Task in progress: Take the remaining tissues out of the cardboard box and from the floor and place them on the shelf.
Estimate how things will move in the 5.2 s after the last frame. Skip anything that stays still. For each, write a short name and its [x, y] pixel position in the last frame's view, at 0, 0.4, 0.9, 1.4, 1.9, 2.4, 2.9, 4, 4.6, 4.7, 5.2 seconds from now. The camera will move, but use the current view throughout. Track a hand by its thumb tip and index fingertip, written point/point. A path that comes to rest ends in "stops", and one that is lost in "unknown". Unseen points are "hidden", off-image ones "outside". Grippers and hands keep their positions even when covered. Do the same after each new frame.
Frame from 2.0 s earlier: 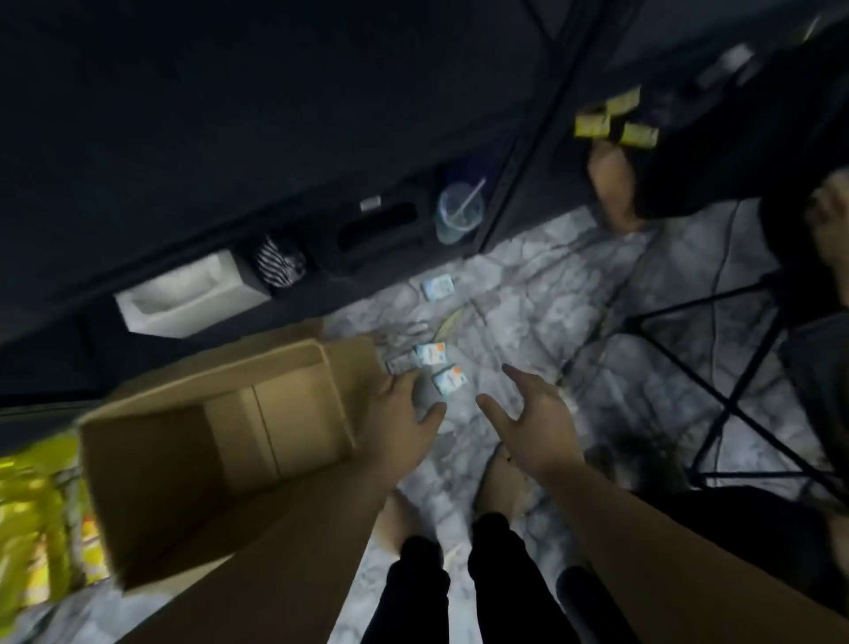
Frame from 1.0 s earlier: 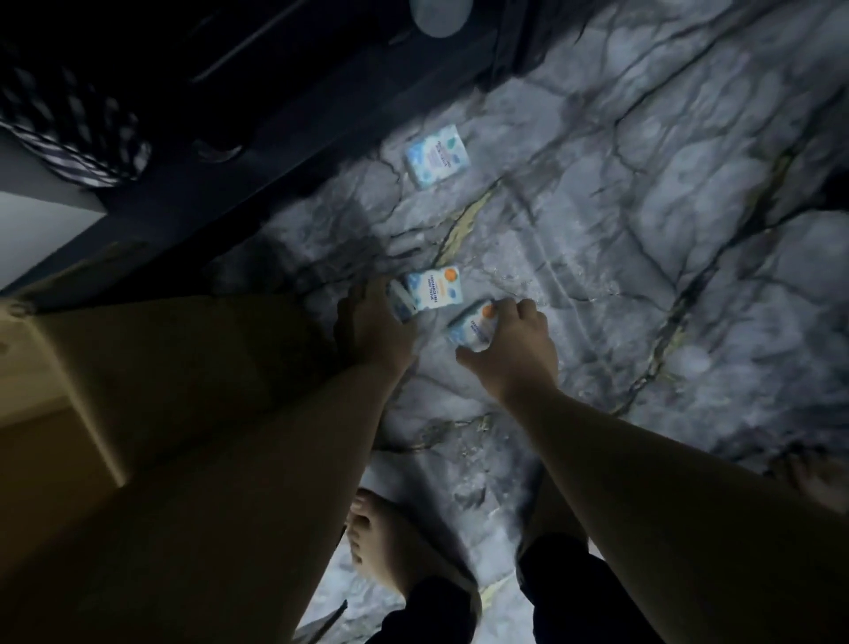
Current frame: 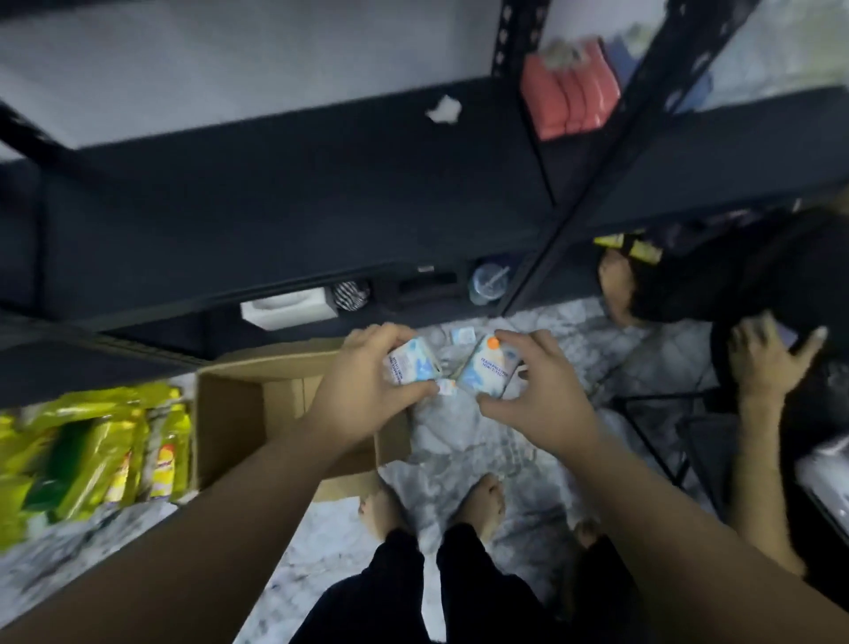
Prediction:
small blue-and-white tissue pack: [413, 361] [166, 286] outside outside outside outside outside outside outside outside outside
small blue-and-white tissue pack: [490, 367] [300, 274] outside outside outside outside outside outside outside outside outside
left hand: [438, 389]/[416, 344] [190, 323]/[142, 249] outside outside outside outside outside outside outside outside outside
right hand: [480, 398]/[494, 336] [310, 333]/[307, 204] outside outside outside outside outside outside outside outside outside

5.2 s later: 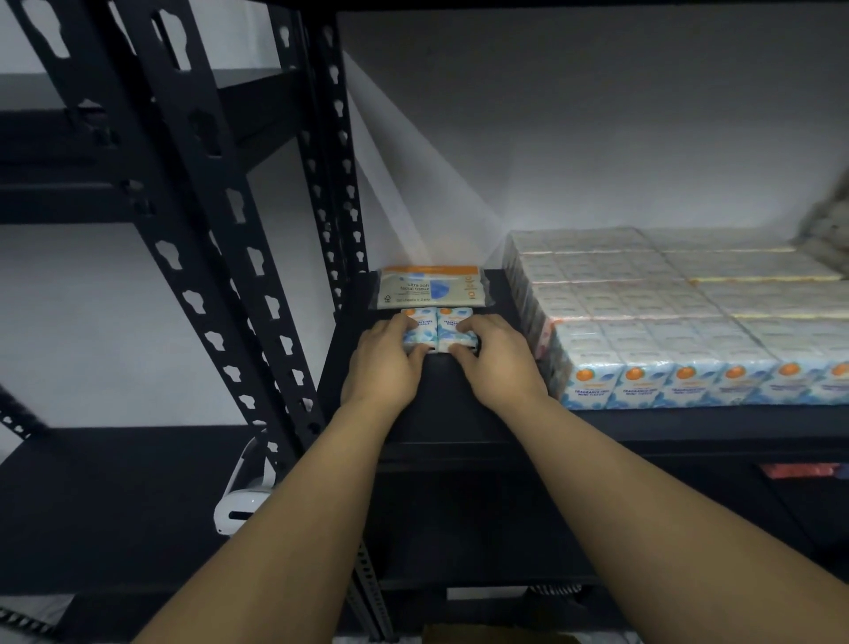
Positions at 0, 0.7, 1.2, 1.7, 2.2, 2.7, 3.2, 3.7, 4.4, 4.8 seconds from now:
left hand: [423, 342]/[412, 322] [491, 473]/[471, 429] outside/[754, 629] outside outside outside outside/[645, 640] outside outside outside
right hand: [457, 345]/[461, 322] [522, 473]/[517, 427] outside outside outside outside outside outside outside outside

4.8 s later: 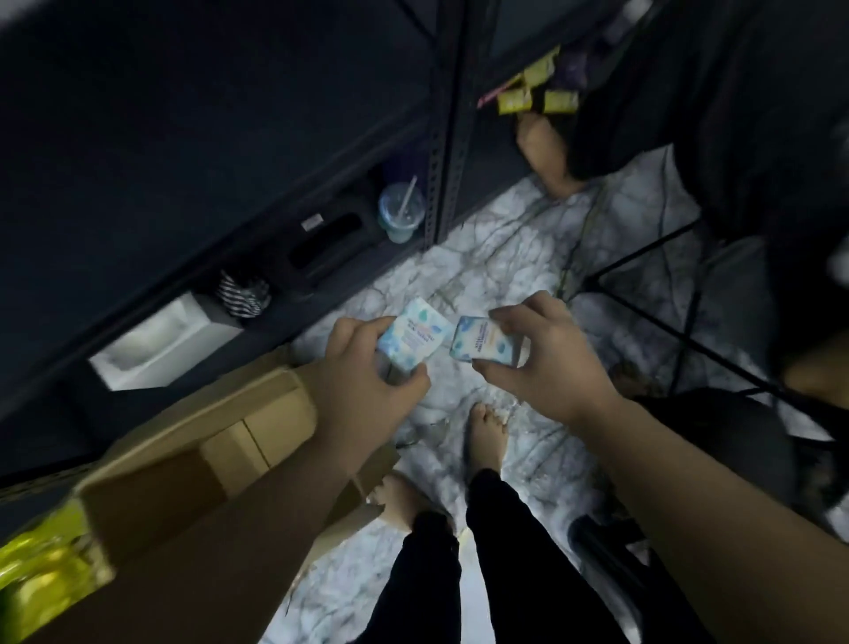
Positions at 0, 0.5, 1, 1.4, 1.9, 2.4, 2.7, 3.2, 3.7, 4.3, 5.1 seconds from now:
small blue-and-white tissue pack: [414, 333] [170, 586] hidden hidden hidden hidden hidden hidden hidden hidden hidden
small blue-and-white tissue pack: [484, 340] [491, 616] hidden hidden hidden hidden hidden hidden hidden hidden hidden
left hand: [419, 367]/[395, 324] outside/[149, 473] unknown
right hand: [479, 365]/[492, 316] [450, 627]/[492, 440] unknown

